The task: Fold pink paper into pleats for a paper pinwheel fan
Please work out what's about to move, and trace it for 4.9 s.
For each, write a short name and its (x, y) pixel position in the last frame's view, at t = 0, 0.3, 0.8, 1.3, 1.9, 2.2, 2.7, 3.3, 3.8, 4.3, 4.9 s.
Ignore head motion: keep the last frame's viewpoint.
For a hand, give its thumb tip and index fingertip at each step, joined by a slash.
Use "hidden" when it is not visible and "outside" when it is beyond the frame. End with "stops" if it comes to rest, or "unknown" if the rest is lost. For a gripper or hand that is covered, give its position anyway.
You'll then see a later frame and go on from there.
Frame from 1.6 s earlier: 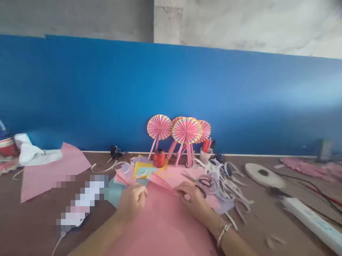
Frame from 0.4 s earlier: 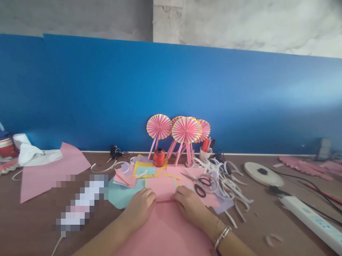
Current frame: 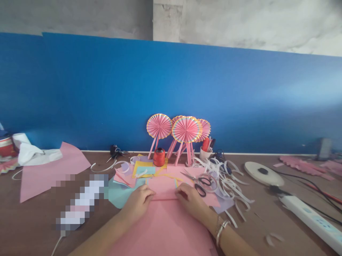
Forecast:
pleated pink paper: (163, 190) (163, 190) (163, 189) (163, 189) (163, 182) (161, 175) (164, 184) (164, 193) (163, 191) stops
left hand: (152, 194)/(156, 197) (150, 193)/(156, 197) (150, 194)/(155, 198) (152, 199)/(161, 200) (140, 193)/(148, 194) (161, 190)/(164, 188) (153, 189)/(158, 185) (153, 198)/(156, 204) (151, 193)/(155, 196) stops
right hand: (180, 193)/(178, 197) (180, 194)/(178, 198) (180, 195)/(177, 198) (176, 199)/(168, 200) (179, 191)/(173, 190) (173, 200)/(164, 197) (173, 200)/(167, 191) (178, 201)/(171, 203) (177, 193)/(175, 199) (179, 193)/(176, 196) (179, 194)/(176, 195)

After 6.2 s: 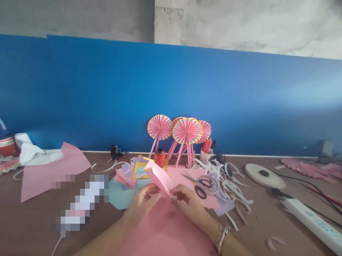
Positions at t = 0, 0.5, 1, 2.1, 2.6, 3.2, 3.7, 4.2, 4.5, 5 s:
pleated pink paper: (160, 178) (159, 179) (166, 200) (165, 197) (164, 196) stops
narrow yellow paper strip: (149, 160) (160, 160) (182, 178) (191, 180) stops
left hand: (159, 193)/(161, 187) (155, 188)/(157, 191) (160, 198)/(159, 205) (157, 200)/(160, 200) (150, 202)/(153, 207) (151, 195)/(156, 199) (151, 193)/(155, 197) (151, 193)/(154, 197) (149, 194)/(154, 197) (152, 197)/(156, 201)
right hand: (173, 199)/(171, 195) (179, 188)/(177, 186) (182, 183)/(183, 193) (172, 203)/(168, 201) (178, 202)/(172, 202) (177, 194)/(173, 197) (178, 193)/(177, 197) (178, 193)/(176, 195) (178, 194)/(176, 196) (176, 199)/(170, 201)

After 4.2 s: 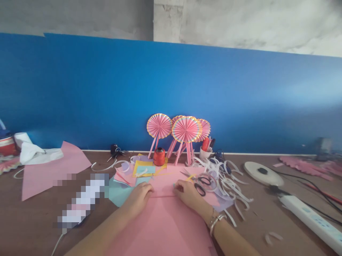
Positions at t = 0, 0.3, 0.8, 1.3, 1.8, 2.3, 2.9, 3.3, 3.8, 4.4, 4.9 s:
pleated pink paper: (163, 191) (163, 192) (163, 192) (161, 181) (157, 176) (162, 186) (164, 196) (164, 194) (163, 193) stops
left hand: (151, 191)/(154, 195) (149, 192)/(154, 195) (152, 195)/(156, 199) (136, 186)/(142, 191) (163, 189)/(164, 191) (152, 189)/(156, 187) (151, 197)/(153, 203) (151, 192)/(158, 194) (151, 190)/(156, 193) (153, 194)/(164, 192) (140, 188)/(144, 196)
right hand: (177, 191)/(176, 193) (177, 192)/(176, 194) (176, 196)/(169, 199) (178, 190)/(172, 190) (171, 199)/(161, 195) (172, 198)/(163, 187) (177, 198)/(172, 198) (176, 193)/(173, 197) (177, 191)/(174, 196) (176, 195)/(167, 192) (180, 198)/(172, 199)

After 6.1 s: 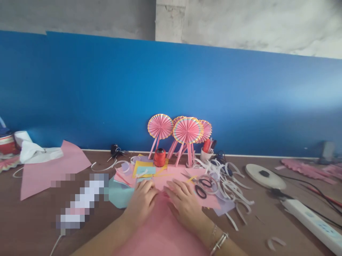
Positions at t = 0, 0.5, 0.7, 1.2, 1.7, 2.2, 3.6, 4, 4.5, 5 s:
pleated pink paper: (162, 189) (164, 200) (164, 200) (164, 197) (164, 197) (163, 197) (164, 200) (163, 199) stops
left hand: (156, 193)/(160, 196) (153, 203)/(155, 209) (153, 199)/(156, 207) (153, 195)/(159, 198) (149, 195)/(156, 197) (152, 197)/(158, 202) (156, 196)/(156, 197) (154, 196)/(155, 198) (155, 195)/(155, 200) (151, 194)/(154, 201)
right hand: (171, 200)/(164, 190) (175, 203)/(169, 204) (175, 199)/(171, 201) (177, 195)/(170, 199) (177, 194)/(175, 197) (178, 198)/(171, 201) (173, 203)/(173, 199) (177, 198)/(175, 202) (175, 197)/(172, 201) (177, 199)/(173, 203)

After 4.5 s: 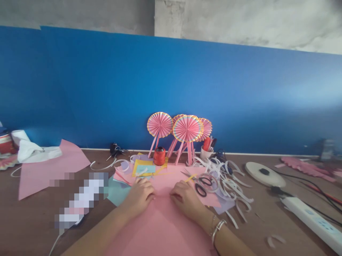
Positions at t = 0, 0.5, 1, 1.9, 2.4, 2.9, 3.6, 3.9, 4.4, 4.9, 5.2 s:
pleated pink paper: (162, 196) (163, 196) (163, 195) (163, 196) (163, 196) (164, 197) (163, 196) (166, 191) (167, 189) (172, 193) (171, 195)
left hand: (155, 193)/(155, 199) (151, 192)/(154, 199) (149, 192)/(156, 198) (147, 193)/(148, 199) (148, 194)/(149, 201) (151, 204)/(161, 194) (143, 201)/(147, 206) (153, 193)/(156, 188) (154, 195)/(159, 191) (172, 203)/(170, 204) (169, 196)/(165, 208)
right hand: (175, 196)/(172, 200) (177, 197)/(173, 201) (178, 197)/(173, 201) (180, 199)/(176, 203) (180, 200)/(176, 204) (175, 203)/(169, 199) (182, 202)/(178, 204) (183, 194)/(174, 190) (181, 187)/(176, 181) (167, 193)/(165, 198) (172, 187)/(180, 206)

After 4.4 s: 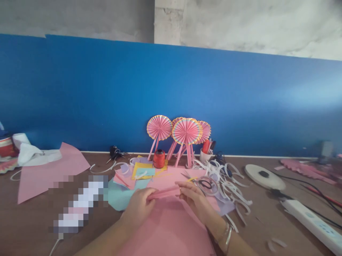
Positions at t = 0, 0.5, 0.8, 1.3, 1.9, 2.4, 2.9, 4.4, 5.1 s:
pleated pink paper: (167, 192) (172, 196) (171, 198) (172, 198) (171, 199) (166, 185) (156, 178) (148, 182) (148, 182)
black-handled scissors: (198, 183) (198, 183) (198, 183) (198, 183) (198, 183) (198, 183) (198, 183) (197, 184) (189, 184)
left hand: (153, 198)/(159, 194) (171, 206)/(170, 208) (169, 199)/(165, 211) (169, 201)/(168, 210) (160, 217)/(171, 198) (150, 184)/(151, 182) (157, 235)/(160, 215) (172, 233)/(176, 210) (171, 230)/(176, 209)
right hand: (181, 190)/(176, 184) (167, 196)/(164, 201) (171, 190)/(179, 209) (181, 185)/(175, 190) (181, 186)/(181, 190) (185, 186)/(187, 189) (170, 181)/(170, 182) (207, 184)/(205, 181) (204, 190)/(201, 188)

